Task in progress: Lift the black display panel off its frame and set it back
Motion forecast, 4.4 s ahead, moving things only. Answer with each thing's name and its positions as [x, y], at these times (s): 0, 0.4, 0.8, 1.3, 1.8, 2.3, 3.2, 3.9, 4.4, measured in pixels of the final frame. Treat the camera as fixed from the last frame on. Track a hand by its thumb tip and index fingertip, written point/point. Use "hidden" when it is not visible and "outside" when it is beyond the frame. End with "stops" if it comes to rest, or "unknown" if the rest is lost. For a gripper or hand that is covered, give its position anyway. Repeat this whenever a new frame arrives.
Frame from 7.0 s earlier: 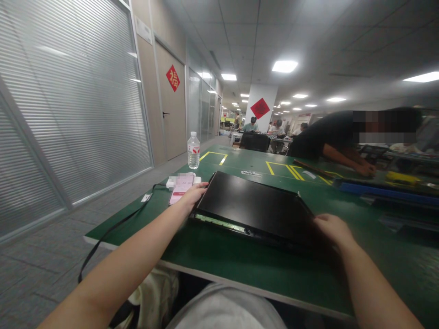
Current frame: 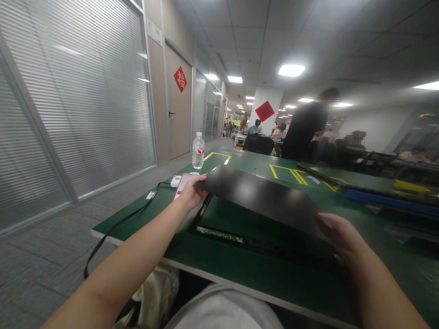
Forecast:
black display panel: [259, 198] [252, 195] [256, 203] [259, 207] [260, 207] [263, 208] stops
left hand: [208, 178]/[210, 174] [204, 179]/[210, 171] [221, 194]/[213, 190] [225, 200]/[218, 193] [222, 204]/[217, 191] [219, 207]/[215, 191] [221, 205]/[215, 189] stops

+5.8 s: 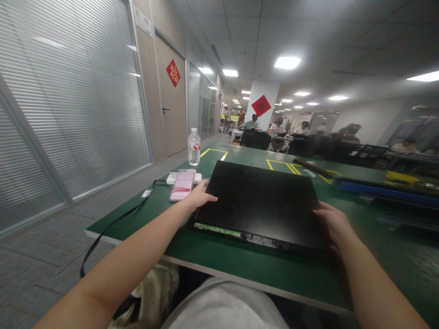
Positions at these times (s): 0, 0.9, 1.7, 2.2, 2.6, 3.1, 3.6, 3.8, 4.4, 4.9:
left hand: [219, 200]/[214, 184] [220, 201]/[214, 186] [220, 200]/[214, 185] [219, 200]/[213, 185] [218, 200]/[213, 186] [219, 195]/[211, 182] [216, 188]/[210, 180] [216, 189]/[211, 181] [216, 192]/[212, 181] [216, 193]/[214, 181]
right hand: [312, 212]/[312, 200] [312, 213]/[310, 202] [311, 212]/[309, 202] [311, 211]/[309, 202] [311, 209]/[308, 203] [314, 208]/[311, 206] [311, 208]/[309, 208] stops

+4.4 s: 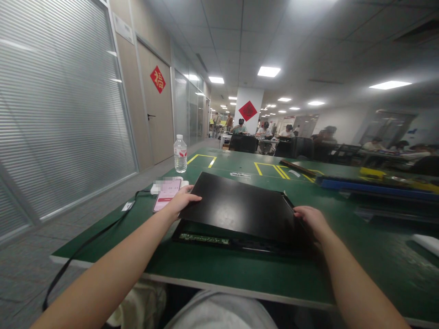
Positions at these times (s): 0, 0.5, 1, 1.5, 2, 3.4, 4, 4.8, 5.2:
left hand: [204, 200]/[199, 188] [203, 201]/[202, 188] [205, 201]/[203, 189] [208, 199]/[203, 188] [206, 201]/[202, 188] [207, 201]/[204, 191] [207, 206]/[205, 202] [197, 203]/[203, 204] [195, 205]/[202, 206]

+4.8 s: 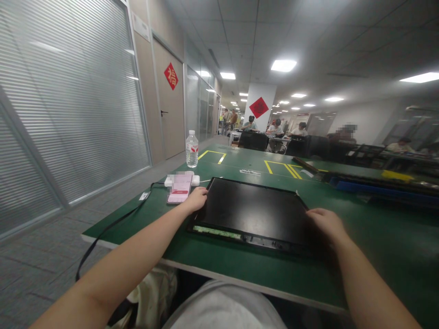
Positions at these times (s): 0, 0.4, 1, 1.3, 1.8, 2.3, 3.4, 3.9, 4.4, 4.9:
left hand: [207, 197]/[213, 198] [205, 199]/[212, 200] [209, 200]/[215, 194] [214, 214]/[219, 197] [204, 228]/[220, 203] [203, 225]/[223, 205] [202, 200]/[215, 198] [202, 202]/[214, 197] [203, 200]/[212, 194] [203, 200]/[212, 192]
right hand: [309, 213]/[306, 215] [309, 213]/[306, 215] [309, 214]/[306, 215] [309, 213]/[306, 215] [310, 215]/[306, 215] [310, 215]/[306, 216] [313, 217]/[307, 215] [312, 216]/[307, 216] [315, 220]/[310, 215] [318, 221]/[309, 215]

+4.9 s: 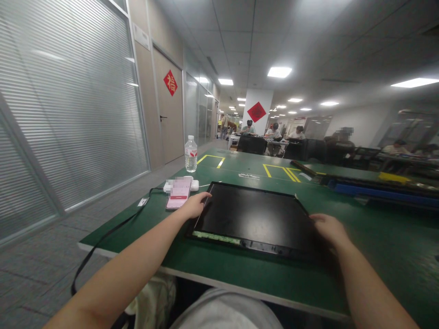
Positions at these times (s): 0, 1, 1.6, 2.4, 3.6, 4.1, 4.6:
black display panel: [252, 215] [252, 208] [252, 210] [252, 208] [264, 197] [289, 196] [335, 207]
left hand: [203, 205]/[211, 197] [209, 195]/[208, 186] [211, 199]/[213, 190] [212, 199]/[212, 189] [209, 187]/[212, 178] [217, 203]/[217, 196] [217, 212]/[218, 206]
right hand: [317, 225]/[309, 219] [314, 227]/[307, 222] [312, 226]/[307, 222] [313, 227]/[305, 222] [321, 206]/[318, 206] [337, 208]/[340, 207] [356, 212]/[364, 214]

